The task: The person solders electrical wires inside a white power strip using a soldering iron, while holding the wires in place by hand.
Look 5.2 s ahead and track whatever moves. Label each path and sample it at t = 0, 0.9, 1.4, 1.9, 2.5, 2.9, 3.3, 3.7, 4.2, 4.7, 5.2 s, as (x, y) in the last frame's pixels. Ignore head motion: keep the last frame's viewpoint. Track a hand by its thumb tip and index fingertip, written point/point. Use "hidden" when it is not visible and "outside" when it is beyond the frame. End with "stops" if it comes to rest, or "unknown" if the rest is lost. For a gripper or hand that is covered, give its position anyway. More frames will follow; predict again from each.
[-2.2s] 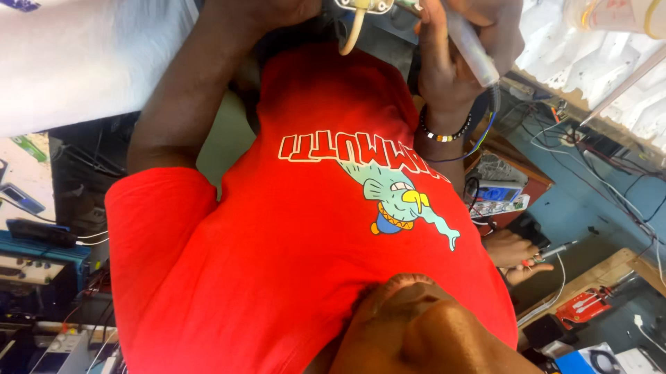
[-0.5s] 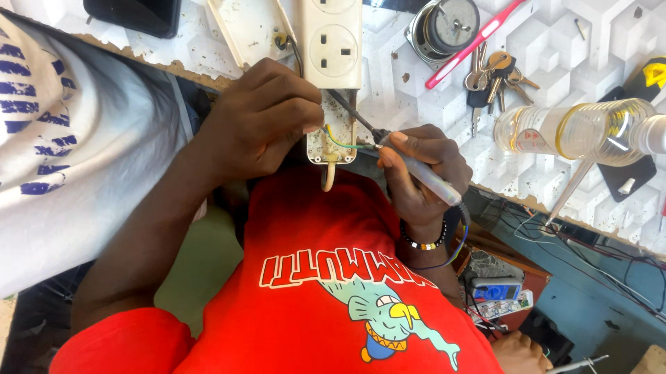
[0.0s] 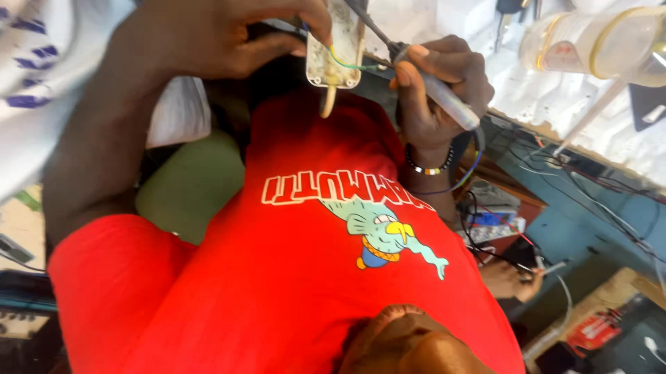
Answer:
soldering iron with translucent handle: (425, 79) (418, 74) (425, 69) (431, 65) (430, 85) (428, 73) (427, 80) (433, 81) (439, 77) stops
left hand: (300, 62)/(318, 39) (301, 44)/(290, 23) (293, 42)/(286, 22) unknown
right hand: (403, 60)/(425, 55) (389, 59)/(414, 47) (404, 59)/(404, 51) (407, 51)/(416, 35) (406, 70)/(430, 57) (398, 58)/(420, 50) (412, 69)/(426, 58) (416, 63)/(434, 57) (426, 60)/(442, 53) stops

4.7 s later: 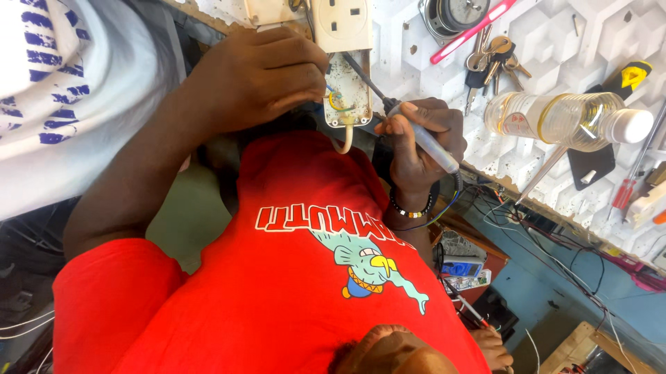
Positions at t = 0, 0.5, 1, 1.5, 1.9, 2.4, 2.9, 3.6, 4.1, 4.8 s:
left hand: (322, 96)/(314, 89) (320, 101)/(316, 93) (322, 101)/(317, 92) (327, 99)/(325, 89) (326, 105)/(320, 97) (324, 98)/(320, 96) (326, 104)/(321, 100) (325, 104)/(319, 93) (326, 94)/(329, 85) (319, 91)/(333, 91)

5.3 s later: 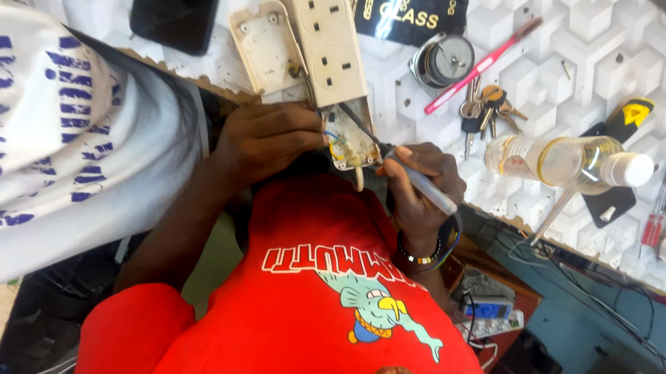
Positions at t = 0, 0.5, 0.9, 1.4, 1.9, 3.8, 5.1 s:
soldering iron with translucent handle: (408, 170) (410, 172) (411, 170) (415, 169) (424, 169) (408, 174) (420, 165)
left hand: (308, 141)/(320, 139) (313, 139)/(313, 138) (316, 139)/(315, 137) (321, 180)/(321, 140) (326, 184)/(316, 141) unknown
right hand: (389, 158)/(405, 155) (393, 158)/(408, 154) (398, 160)/(412, 155) (406, 161)/(414, 154) (416, 161)/(422, 156) (398, 160)/(405, 157) (410, 156)/(419, 152)

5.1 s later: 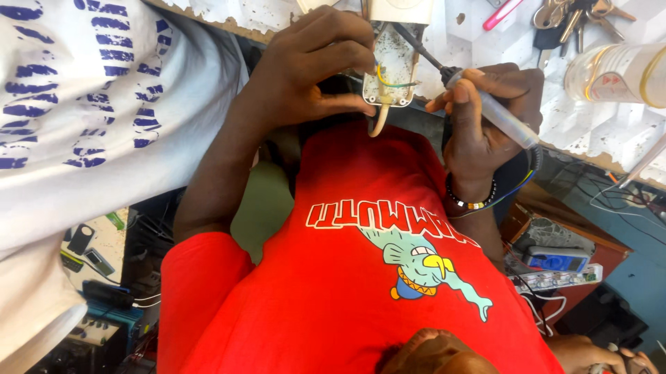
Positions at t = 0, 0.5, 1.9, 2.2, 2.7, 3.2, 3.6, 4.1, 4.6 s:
soldering iron with translucent handle: (479, 99) (463, 106) (493, 97) (484, 91) (482, 91) (485, 93) (480, 94) (479, 96) (484, 98)
left hand: (362, 114)/(356, 71) (366, 116)/(358, 71) (373, 112)/(370, 63) (375, 109)/(371, 60) (371, 106)/(368, 58) stops
right hand: (466, 87)/(478, 83) (439, 84)/(460, 81) (472, 86)/(485, 75) (467, 80)/(480, 71) (460, 80)/(474, 72) (469, 79)/(482, 71) stops

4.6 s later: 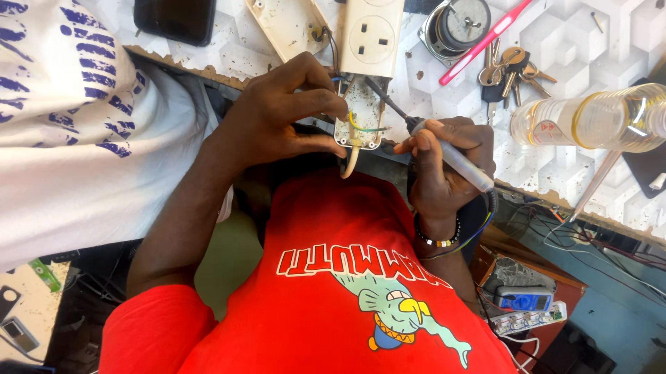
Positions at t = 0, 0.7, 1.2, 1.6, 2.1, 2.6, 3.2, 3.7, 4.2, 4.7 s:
soldering iron with translucent handle: (439, 146) (429, 151) (430, 148) (428, 148) (424, 152) (418, 147) (422, 147) (421, 143) stops
left hand: (337, 155)/(338, 112) (333, 164)/(333, 120) (334, 157)/(331, 115) (336, 157)/(329, 114) (333, 152)/(328, 113) (328, 154)/(329, 117) (326, 151)/(328, 110) stops
right hand: (424, 133)/(434, 128) (410, 136)/(422, 133) (414, 134)/(425, 129) (411, 133)/(423, 129) (408, 136)/(421, 133) (399, 132)/(410, 129) (403, 129)/(418, 129) (403, 127)/(418, 126) (412, 130)/(422, 125) (406, 129)/(419, 125)

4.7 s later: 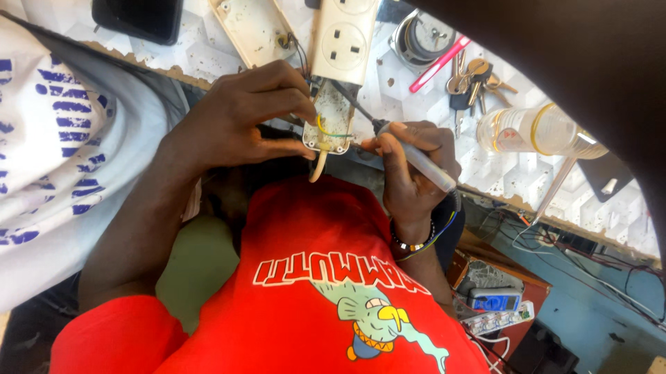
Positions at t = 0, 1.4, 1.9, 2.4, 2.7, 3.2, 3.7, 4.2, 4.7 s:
soldering iron with translucent handle: (406, 149) (409, 153) (413, 152) (411, 154) (405, 161) (426, 165) (407, 164) (407, 166) (399, 167)
left hand: (305, 158)/(309, 121) (309, 163)/(313, 127) (309, 165)/(315, 130) (310, 166)/(316, 131) (310, 166)/(317, 130) (312, 164)/(315, 127) (312, 169)/(318, 129) (316, 174)/(321, 131) (309, 132)/(309, 112)
right hand: (387, 137)/(399, 134) (383, 143)/(404, 137) (385, 144)/(408, 138) (381, 143)/(405, 137) (373, 146)/(404, 142) (402, 150)/(422, 147) (379, 150)/(402, 145) (383, 149)/(403, 147) (375, 151)/(393, 148)

